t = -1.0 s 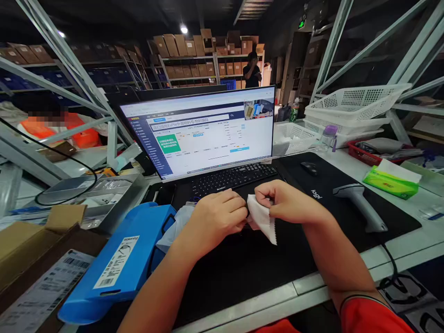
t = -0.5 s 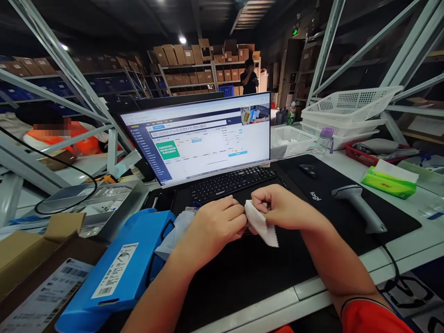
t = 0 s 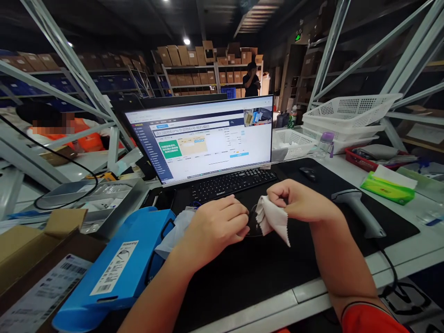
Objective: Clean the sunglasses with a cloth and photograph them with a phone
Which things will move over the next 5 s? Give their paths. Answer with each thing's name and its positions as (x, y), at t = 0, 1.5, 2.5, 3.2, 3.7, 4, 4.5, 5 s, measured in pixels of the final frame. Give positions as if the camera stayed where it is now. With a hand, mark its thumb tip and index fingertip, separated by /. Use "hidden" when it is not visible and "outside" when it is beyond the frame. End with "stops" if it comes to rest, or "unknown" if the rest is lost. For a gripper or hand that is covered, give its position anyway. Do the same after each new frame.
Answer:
dark sunglasses: (250, 225) (231, 186) (248, 195) (240, 193) (247, 194) (232, 185) (235, 183) (237, 191)
white cleaning cloth: (272, 218) (241, 208) (267, 185) (252, 195) (264, 185) (239, 202) (239, 203) (251, 195)
left hand: (249, 224)/(245, 230) (234, 207)/(236, 203) (251, 210)/(251, 208) (244, 207)/(242, 203) (249, 208)/(248, 204) (242, 207)/(235, 200) (238, 203)/(236, 206) (247, 207)/(243, 203)
right hand: (278, 217)/(285, 209) (242, 213)/(259, 219) (261, 174)/(263, 177) (245, 196)/(258, 201) (258, 182)/(269, 187) (238, 206)/(258, 213) (236, 209)/(255, 219) (246, 195)/(262, 203)

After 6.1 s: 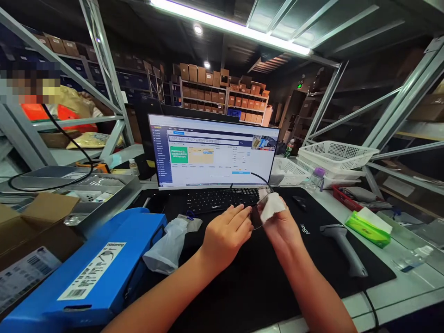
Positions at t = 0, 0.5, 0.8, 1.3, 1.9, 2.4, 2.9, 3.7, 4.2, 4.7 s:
dark sunglasses: (255, 215) (256, 214) (240, 203) (240, 198) (237, 216) (241, 228) (246, 231) (244, 227) (244, 218) (222, 208)
white cleaning cloth: (271, 204) (273, 203) (248, 215) (264, 206) (251, 224) (249, 235) (267, 241) (254, 238) (278, 208) (242, 220)
left hand: (251, 224)/(254, 223) (253, 225)/(254, 223) (242, 216)/(240, 215) (226, 208)/(229, 186) (234, 216)/(241, 206) (240, 221)/(247, 215) (240, 224)/(248, 216) (240, 226)/(248, 219) (237, 214)/(240, 213) (219, 202)/(221, 197)
right hand: (270, 198)/(273, 203) (266, 201)/(275, 202) (246, 219)/(261, 232) (266, 209)/(282, 214) (254, 221)/(269, 226) (257, 229)/(269, 229) (267, 235)/(280, 228) (263, 234)/(271, 228) (276, 203)/(293, 206) (242, 220)/(258, 226)

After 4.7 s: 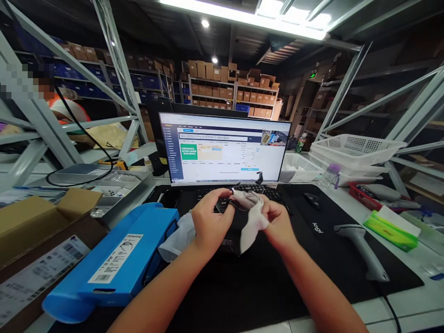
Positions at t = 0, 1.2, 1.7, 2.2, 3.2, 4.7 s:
dark sunglasses: (231, 204) (239, 211) (252, 209) (255, 211) (249, 226) (247, 232)
white cleaning cloth: (252, 217) (249, 220) (270, 207) (276, 202) (308, 197) (272, 242)
left hand: (228, 199)/(230, 193) (240, 211)/(243, 195) (247, 212)/(251, 199) (248, 214)/(256, 199) (245, 218)/(256, 209) (240, 223)/(257, 213)
right hand: (252, 217)/(268, 223) (251, 220)/(270, 236) (269, 204)/(282, 219) (275, 194)/(283, 207) (313, 201)/(327, 203) (275, 238)/(287, 228)

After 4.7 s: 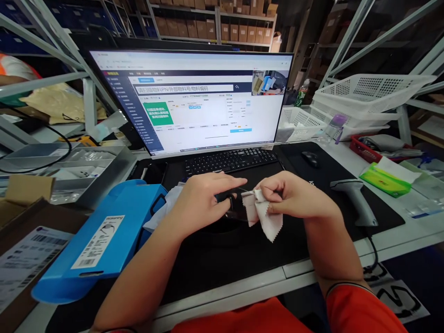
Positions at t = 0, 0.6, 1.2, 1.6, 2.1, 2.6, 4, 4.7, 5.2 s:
dark sunglasses: (236, 205) (240, 207) (240, 206) (240, 206) (237, 204) (235, 199) (231, 208) (229, 206) (223, 208)
white cleaning cloth: (264, 213) (271, 212) (269, 214) (272, 216) (259, 213) (246, 210) (260, 208) (262, 203) (239, 211)
left hand: (228, 195)/(247, 182) (233, 198)/(249, 190) (233, 199)/(250, 191) (231, 198)/(249, 190) (232, 197)/(248, 189) (229, 196)/(247, 190) (220, 200)/(244, 194) (218, 196)/(241, 189) (221, 196)/(240, 192)
right hand: (268, 209)/(283, 197) (276, 208)/(294, 195) (274, 212)/(287, 196) (273, 215)/(290, 196) (259, 211)/(276, 194) (258, 207)/(271, 196) (258, 210)/(281, 192) (264, 210)/(287, 190) (243, 211)/(267, 198)

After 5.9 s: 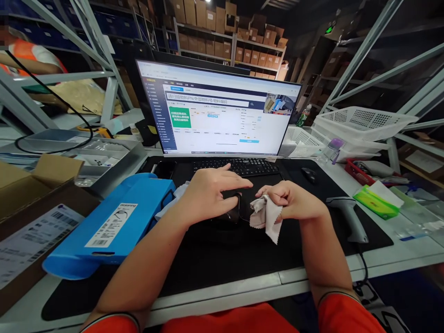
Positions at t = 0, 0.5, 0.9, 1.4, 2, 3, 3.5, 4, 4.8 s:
dark sunglasses: (241, 206) (243, 202) (239, 185) (234, 173) (246, 180) (260, 175) (254, 171) (255, 173) (251, 184)
white cleaning cloth: (267, 216) (257, 208) (307, 167) (261, 184) (251, 195) (269, 184) (252, 186) (256, 183) (266, 180)
left hand: (236, 193)/(254, 190) (239, 193)/(256, 187) (229, 174)/(240, 167) (225, 172)/(229, 162) (251, 193)/(249, 164) (247, 191)/(267, 167) (240, 191)/(252, 161) (238, 190)/(251, 158) (236, 189)/(257, 160)
right hand: (265, 222)/(285, 200) (263, 203)/(284, 196) (312, 164)/(322, 175) (268, 185)/(276, 195) (250, 196)/(272, 211) (269, 181)/(288, 191) (251, 191)/(273, 203) (255, 185)/(274, 201) (263, 182)/(286, 194)

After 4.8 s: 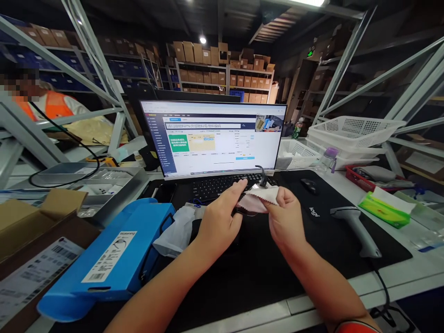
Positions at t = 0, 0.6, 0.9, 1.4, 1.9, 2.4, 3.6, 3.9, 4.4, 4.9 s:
dark sunglasses: (245, 203) (241, 206) (238, 215) (237, 221) (239, 220) (230, 221) (230, 209) (231, 208) (233, 208) (236, 182)
white cleaning cloth: (259, 198) (281, 189) (314, 176) (301, 194) (273, 211) (252, 226) (283, 192) (272, 203) (253, 220) (260, 192)
left hand: (232, 210)/(248, 180) (229, 208)/(250, 185) (226, 213)/(251, 194) (227, 216)/(252, 200) (233, 217)/(252, 201) (223, 206)/(244, 197) (222, 198)/(235, 185) (224, 199)/(234, 186) (230, 200)/(242, 183) (230, 204)/(229, 194)
right hand: (255, 201)/(281, 211) (279, 189)/(303, 197) (311, 178)/(337, 192) (295, 197)/(324, 204) (274, 215)/(294, 210) (260, 226)/(271, 214) (274, 186)/(296, 190) (268, 199)/(288, 198) (262, 219)/(271, 211) (260, 194)/(277, 194)

